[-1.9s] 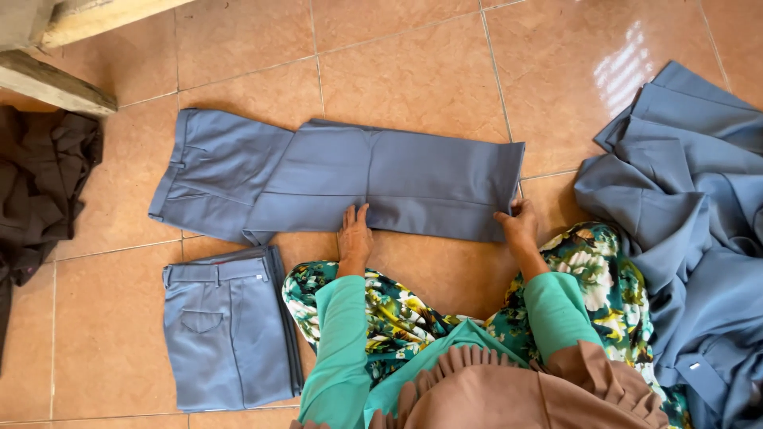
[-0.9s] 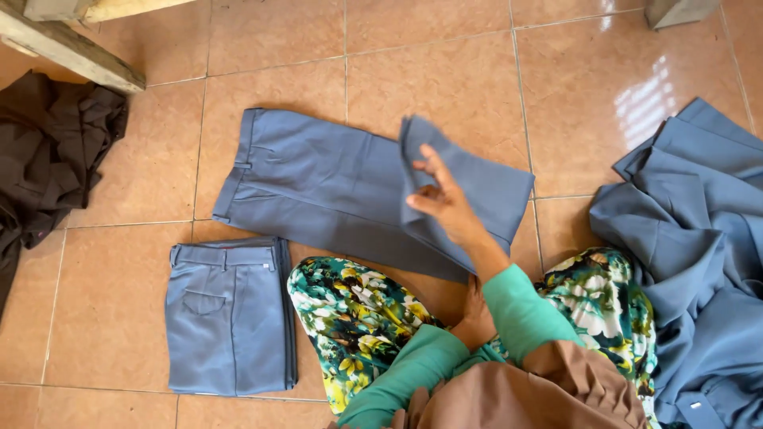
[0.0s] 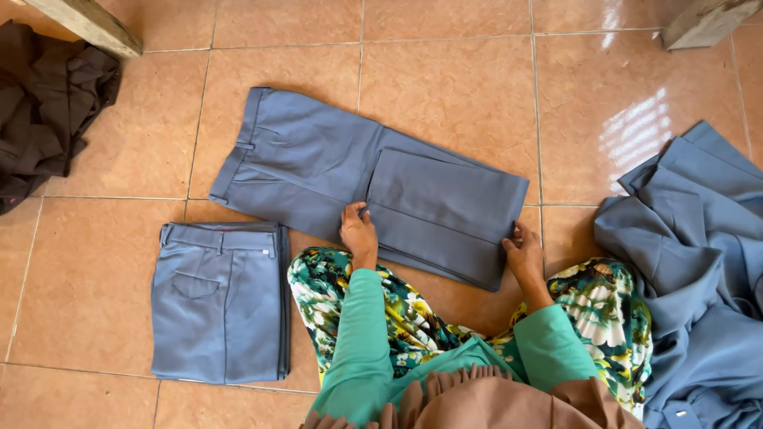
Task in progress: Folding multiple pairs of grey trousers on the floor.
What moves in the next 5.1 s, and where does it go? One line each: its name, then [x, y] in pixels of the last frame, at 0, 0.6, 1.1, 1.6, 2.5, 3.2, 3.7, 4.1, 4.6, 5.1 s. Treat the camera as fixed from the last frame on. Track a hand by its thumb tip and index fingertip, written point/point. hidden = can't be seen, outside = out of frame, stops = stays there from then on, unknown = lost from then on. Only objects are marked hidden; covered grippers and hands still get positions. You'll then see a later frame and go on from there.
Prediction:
grey-blue trousers: [370, 188] [368, 189] [465, 194] [457, 198] [482, 196] [475, 205] [420, 159] [460, 191] [459, 232] [275, 227]
left hand: [368, 214]/[365, 208] [363, 220]/[355, 211] [458, 235]/[463, 217] [502, 290]/[494, 294] [407, 217]/[400, 216] [416, 224]/[407, 223] [451, 140]/[443, 116] [460, 260]/[448, 291] [450, 266]/[437, 254] [217, 280]/[227, 262]
right hand: [503, 242]/[516, 224] [491, 243]/[514, 225] [603, 226]/[618, 197] [448, 194]/[469, 158] [490, 249]/[498, 223] [473, 277]/[481, 229] [463, 248]/[462, 241] [475, 244]/[479, 243] [541, 215]/[536, 219] [372, 128]/[383, 94]

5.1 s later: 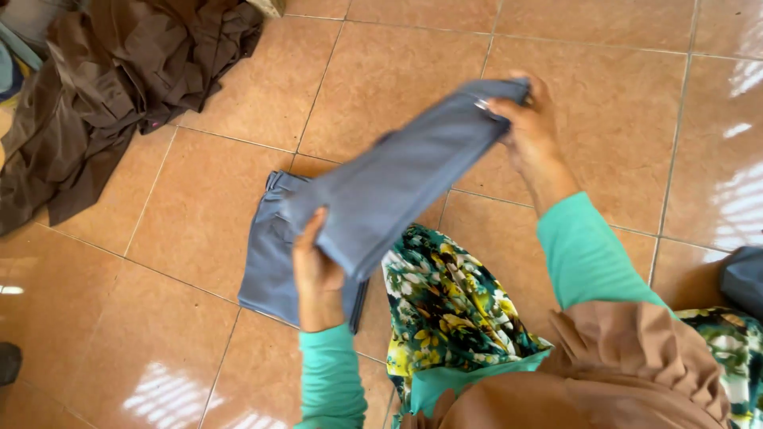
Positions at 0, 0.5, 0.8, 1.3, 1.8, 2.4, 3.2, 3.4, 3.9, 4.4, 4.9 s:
grey-blue trousers: [399, 179] [304, 246] [303, 242] [318, 241] [583, 275] stops
left hand: [322, 220]/[328, 208] [297, 331]/[294, 322] [304, 333]/[302, 326] [303, 334]/[275, 345] [338, 245]/[311, 233] [422, 201]/[398, 180] outside outside outside outside outside
right hand: [494, 111]/[514, 80] [367, 222]/[369, 195] [361, 216]/[355, 190] [373, 223]/[373, 198] [361, 238]/[359, 208] [439, 212]/[448, 184] outside outside outside outside outside

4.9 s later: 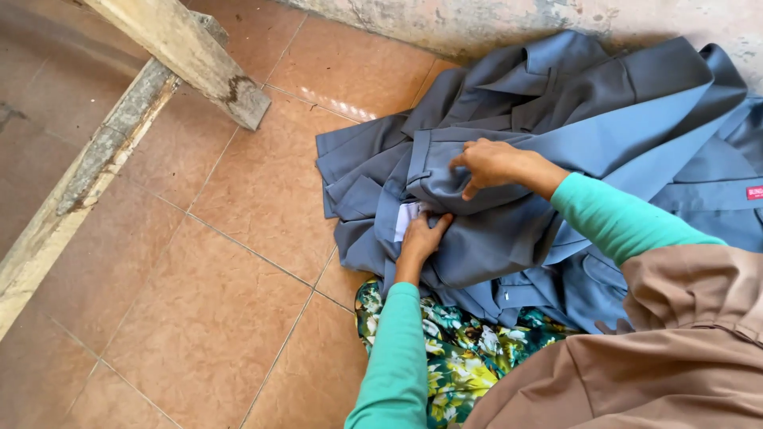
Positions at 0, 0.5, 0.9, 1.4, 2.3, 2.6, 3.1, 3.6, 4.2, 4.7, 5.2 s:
grey-blue trousers: [542, 167] [503, 175] [460, 218] [456, 229] [486, 211] [491, 206] [463, 187] [457, 198] [375, 236] [298, 333] [265, 384]
left hand: [450, 217]/[431, 213] [316, 223]/[317, 228] [311, 296]/[308, 292] [318, 290]/[314, 287] [306, 289]/[311, 291] [302, 288]/[307, 290] [261, 252]/[267, 253] [312, 314]/[301, 316] [278, 372]/[272, 372] outside [304, 426]/[309, 423]
right hand: [466, 198]/[455, 172] [396, 158]/[393, 151] [348, 276]/[340, 271] [377, 339]/[377, 312] [473, 144]/[468, 158] [493, 215]/[482, 214] [536, 120]/[537, 113] [459, 243]/[426, 232] [384, 271]/[368, 271] [334, 373]/[306, 363] [315, 427]/[302, 420]

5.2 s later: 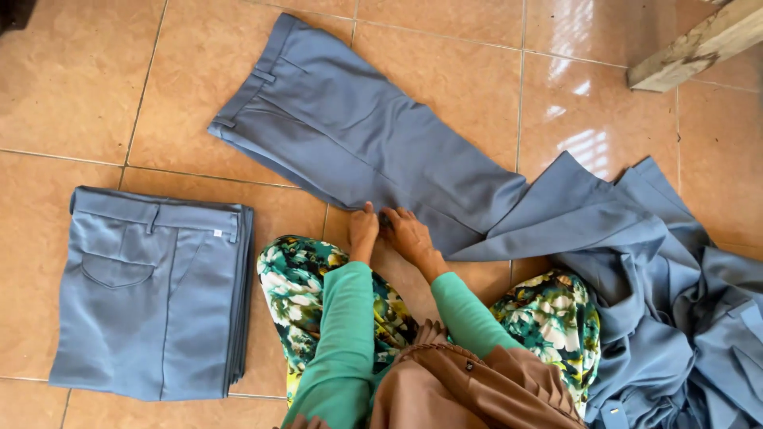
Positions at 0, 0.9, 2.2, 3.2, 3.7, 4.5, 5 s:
grey-blue trousers: [405, 161] [350, 150] [398, 104] [350, 153] [358, 155] [347, 162] [377, 160]
left hand: [369, 212]/[366, 214] [353, 199]/[335, 217] [329, 97]/[345, 93] [401, 236]/[392, 204] [378, 225]/[367, 203] [370, 238]/[363, 218] [407, 243]/[409, 202]
right hand: [389, 228]/[386, 212] [474, 229]/[470, 228] [578, 160]/[581, 149] [505, 223]/[534, 211] [531, 162]/[539, 149] [492, 209]/[515, 205] [583, 213]/[617, 191]

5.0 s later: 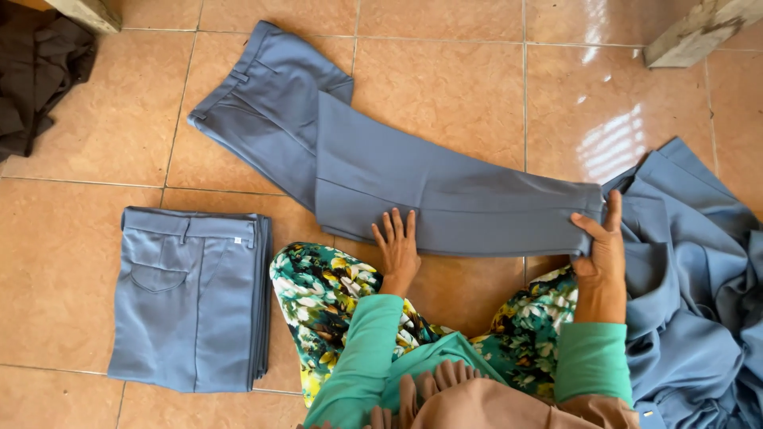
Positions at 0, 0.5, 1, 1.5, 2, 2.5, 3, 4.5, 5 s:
grey-blue trousers: [376, 173] [410, 159] [401, 164] [399, 165] [487, 185] [468, 198] [461, 198] [444, 200] [375, 129]
left hand: [411, 251]/[410, 211] [498, 278]/[506, 256] [439, 220]/[438, 206] [379, 207]/[382, 193] [468, 264]/[474, 237] [502, 292]/[494, 290] [389, 209]/[375, 220] [380, 214]/[374, 218] [448, 143]/[421, 119]
right hand: [579, 215]/[616, 191] [556, 155]/[628, 102] [527, 223]/[545, 210] [508, 238]/[525, 230] [618, 201]/[620, 185] [457, 230]/[472, 209] [467, 254]/[471, 225] [445, 280]/[449, 233] [434, 257]/[426, 232]

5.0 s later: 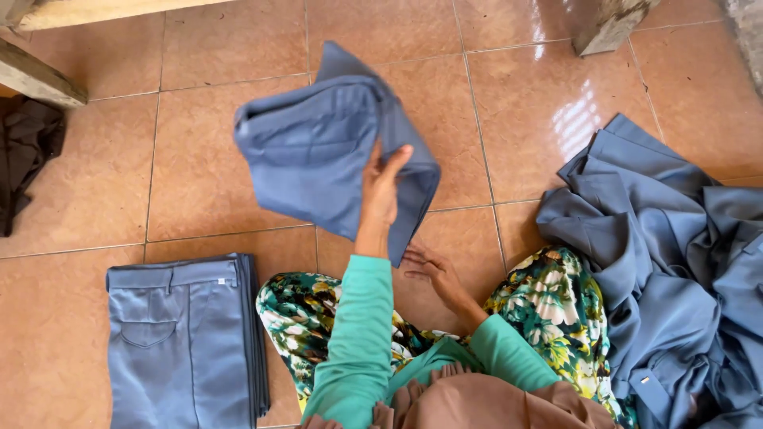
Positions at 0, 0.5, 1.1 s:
grey-blue trousers: [340, 155] [393, 159] [387, 211]
left hand: [406, 156]/[381, 139] [375, 217]/[350, 220] [357, 246]/[356, 250]
right hand: [419, 265]/[408, 242] [425, 252]/[424, 244] [472, 201]/[470, 204]

